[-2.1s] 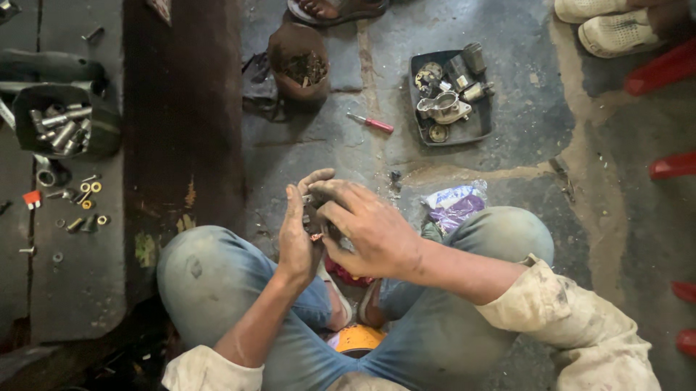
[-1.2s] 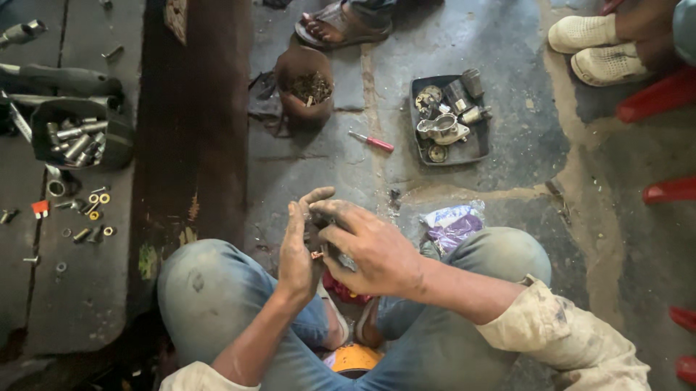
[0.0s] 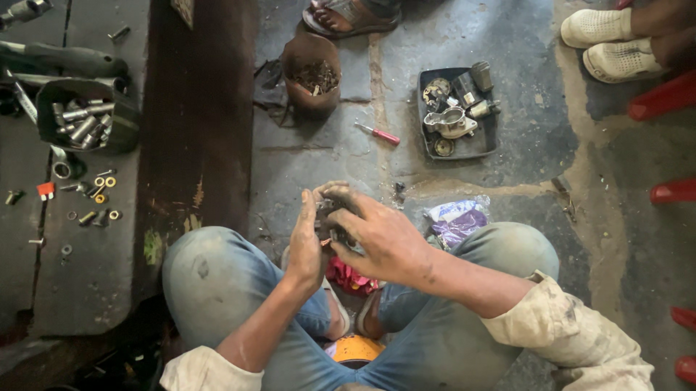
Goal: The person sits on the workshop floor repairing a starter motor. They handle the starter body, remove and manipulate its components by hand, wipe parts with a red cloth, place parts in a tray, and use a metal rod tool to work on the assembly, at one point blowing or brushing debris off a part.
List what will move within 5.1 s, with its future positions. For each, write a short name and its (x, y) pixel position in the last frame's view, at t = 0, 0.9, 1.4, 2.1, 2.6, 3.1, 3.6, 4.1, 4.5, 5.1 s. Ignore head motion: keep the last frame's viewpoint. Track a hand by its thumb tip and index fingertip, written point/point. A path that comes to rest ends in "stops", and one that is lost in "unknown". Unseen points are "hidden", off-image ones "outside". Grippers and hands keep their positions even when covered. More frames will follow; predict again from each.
small round brush holder with copper terminal: (331, 222) (333, 223) (332, 224) (330, 223) (321, 220) (322, 209) (329, 211) (324, 213) (329, 216) (323, 217)
left hand: (303, 194)/(340, 186) (304, 194)/(339, 185) (303, 193)/(339, 186) (304, 194)/(336, 187) (293, 192)/(324, 186) (292, 181)/(326, 184) (300, 187)/(331, 188) (292, 186)/(326, 176) (295, 190)/(331, 179) (290, 189)/(325, 178)
right hand: (335, 248)/(330, 219) (335, 247)/(333, 220) (337, 253)/(333, 225) (336, 250)/(327, 219) (435, 98)/(438, 96) (314, 233)/(309, 205) (323, 239)/(320, 208) (332, 242)/(320, 218) (331, 237)/(324, 206) (330, 245)/(322, 221)

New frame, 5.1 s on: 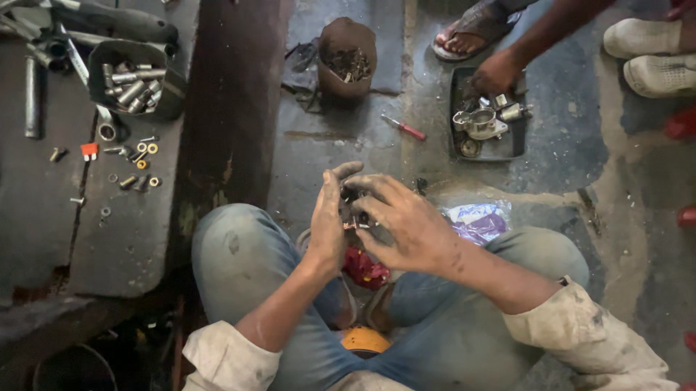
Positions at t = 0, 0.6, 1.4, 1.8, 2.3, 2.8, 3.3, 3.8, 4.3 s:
right hand: (361, 235)/(356, 210) (362, 231)/(356, 197) (362, 232)/(357, 202) (360, 235)/(357, 202) (360, 232)/(356, 198) (362, 230)/(357, 188) (361, 231)/(357, 187) (363, 231)/(356, 193) (361, 229)/(355, 200)

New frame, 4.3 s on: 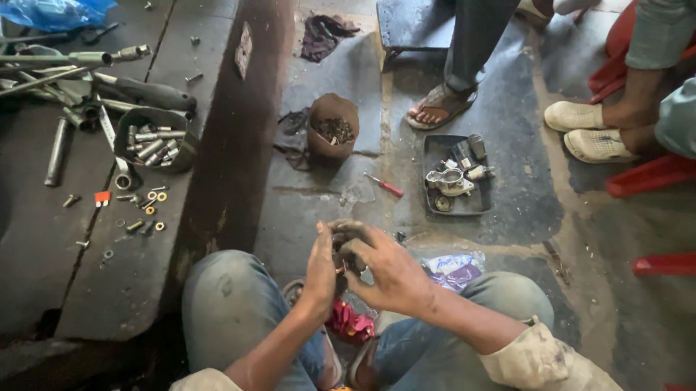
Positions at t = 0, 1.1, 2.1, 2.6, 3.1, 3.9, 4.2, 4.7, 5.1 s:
small round brush holder with copper terminal: (347, 254) (348, 254) (347, 253) (348, 254) (349, 252) (345, 255) (347, 254) (547, 220) (463, 371)
left hand: (319, 225)/(349, 223) (319, 227)/(348, 223) (318, 223)/(347, 219) (317, 223)/(350, 218) (317, 225)/(350, 217) (315, 227)/(347, 218) (323, 227)/(354, 219) (350, 237)/(360, 225) (351, 257)/(355, 240)
right hand: (347, 275)/(342, 247) (349, 280)/(345, 246) (349, 278)/(342, 239) (348, 279)/(344, 230) (350, 276)/(349, 229) (348, 283)/(344, 261) (350, 280)/(347, 256) (524, 247)/(549, 232) (462, 351)/(468, 349)

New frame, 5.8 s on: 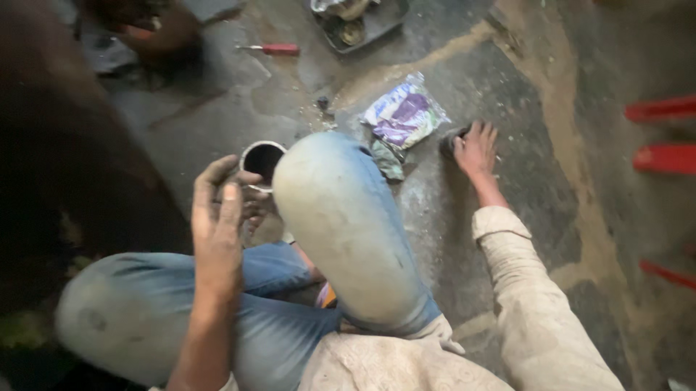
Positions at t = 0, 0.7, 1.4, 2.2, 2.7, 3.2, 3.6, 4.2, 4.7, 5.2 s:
black cylindrical motor housing: (456, 144) (457, 119) outside outside outside stops
black and silver starter motor: hidden hidden hidden hidden hidden hidden outside (178, 97) (151, 128) (168, 127)
left hand: (231, 187)/(232, 163) (277, 142)/(267, 127) (331, 127)/(327, 124) (345, 151)/(336, 133) (341, 149)/(331, 128) (342, 136)/(333, 124) (321, 118)/(314, 114) (145, 111)/(210, 69) (140, 131)/(190, 96) (146, 132)/(194, 93)
right hand: (454, 135)/(478, 113) (432, 109)/(451, 82) outside outside unknown

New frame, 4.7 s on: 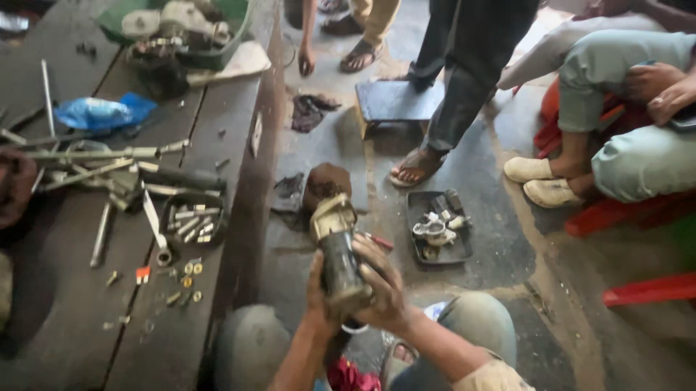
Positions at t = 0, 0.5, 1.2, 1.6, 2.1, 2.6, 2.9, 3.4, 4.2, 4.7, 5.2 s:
black and silver starter motor: (340, 261) (348, 264) (350, 265) (353, 265) (384, 253) (384, 284) (378, 291) (362, 299) (352, 309) stops
left hand: (314, 258)/(347, 253) (319, 260)/(351, 252) (322, 261)/(355, 256) (324, 260)/(355, 254) (360, 261)/(385, 264) (345, 274)/(349, 289) (326, 279)/(341, 289) (331, 299)/(346, 300) (326, 308)/(317, 319) (332, 308)/(334, 312) (346, 316)/(334, 310)
right hand: (339, 297)/(360, 264) (334, 299)/(354, 257) (334, 303)/(355, 259) (336, 303)/(356, 258) (366, 262)/(391, 226) (373, 275)/(391, 259) (368, 279)/(383, 266) (348, 291)/(368, 277) (353, 283)/(365, 278) (478, 287)/(471, 166) (574, 315)/(565, 160)

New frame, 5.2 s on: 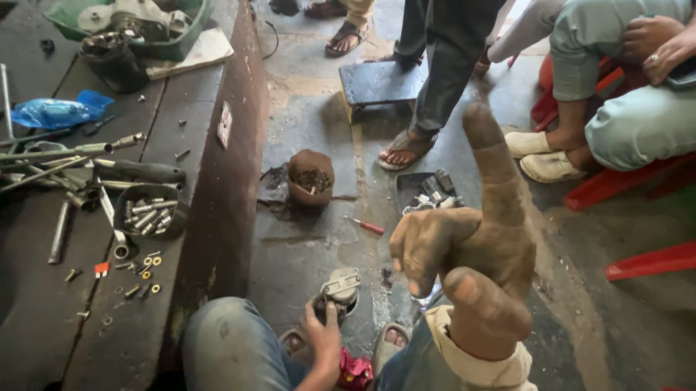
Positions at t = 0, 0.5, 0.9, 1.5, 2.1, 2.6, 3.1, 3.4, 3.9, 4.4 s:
black and silver starter motor: (338, 293) (336, 298) (337, 292) (336, 303) (336, 304) (336, 304) (338, 308) (337, 309) (336, 303) (337, 298)
left hand: (331, 301)/(321, 296) (336, 310)/(317, 303) (335, 305)/(319, 302) (329, 315)/(314, 306) (312, 323)/(321, 311) (314, 324)/(322, 303) (325, 322)/(328, 309) (326, 321)/(323, 311) (331, 314)/(320, 309) (335, 313)/(335, 308)
right hand: (459, 278)/(479, 117) (434, 225)/(468, 97) (387, 235)/(391, 153) (353, 313)/(324, 272) (354, 317)/(321, 274) (356, 317)/(322, 276) (356, 318)/(320, 281) (355, 316)/(321, 282) (354, 310)/(321, 274) (355, 309)/(321, 271)

